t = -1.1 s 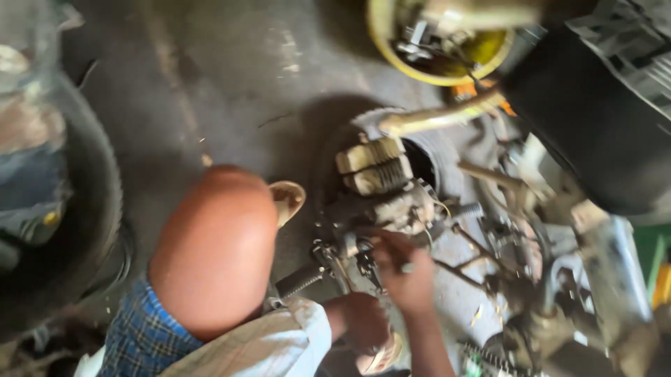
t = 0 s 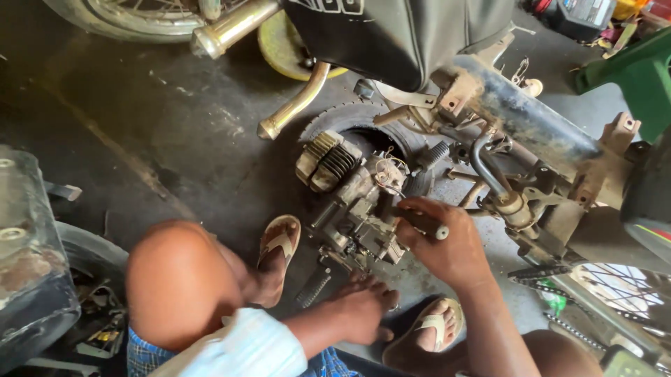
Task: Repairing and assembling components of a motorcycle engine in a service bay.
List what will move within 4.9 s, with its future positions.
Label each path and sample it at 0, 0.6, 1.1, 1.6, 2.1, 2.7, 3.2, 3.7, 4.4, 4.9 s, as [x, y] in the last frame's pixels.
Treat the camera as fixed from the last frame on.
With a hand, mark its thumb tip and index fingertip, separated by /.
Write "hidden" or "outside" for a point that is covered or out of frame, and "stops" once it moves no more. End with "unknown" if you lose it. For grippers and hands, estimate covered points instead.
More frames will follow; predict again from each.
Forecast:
dark-handled cleaning brush: [417, 220] [409, 219] [360, 195] [357, 193] [369, 193] [370, 212] [370, 216] [362, 259] [373, 265] [388, 256]
left hand: [386, 335]/[389, 297] [339, 233]/[334, 227] [315, 129]/[286, 100] [315, 135]/[281, 103] [312, 134]/[280, 104] [307, 138]/[273, 100] [299, 135]/[271, 102] [298, 139]/[270, 104] [297, 136]/[263, 99] [305, 146]/[271, 98]
right hand: [403, 228]/[402, 204] [397, 230]/[392, 210] [349, 210]/[347, 200] [344, 204]/[340, 193] [349, 199]/[347, 189] [364, 209]/[359, 213] [356, 215]/[354, 218] [350, 263]/[349, 257] [359, 269]/[354, 252] [370, 257]/[368, 241]

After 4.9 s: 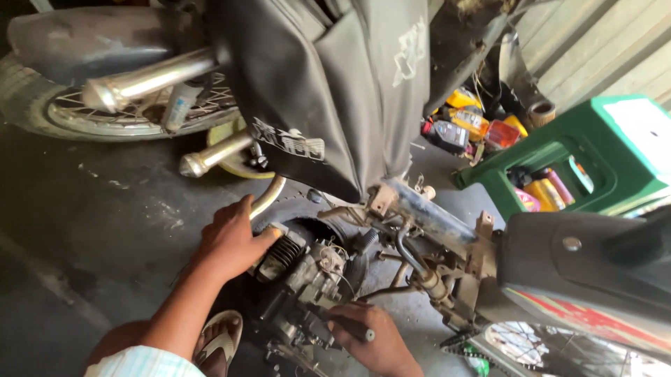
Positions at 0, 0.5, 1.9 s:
dark-handled cleaning brush: [349, 326] [366, 322] [362, 275]
left hand: [275, 232]/[246, 192] [279, 230]/[249, 189] [301, 223]/[273, 183]
right hand: [334, 329]/[331, 314] [359, 327]/[351, 306] [354, 278]/[352, 272]

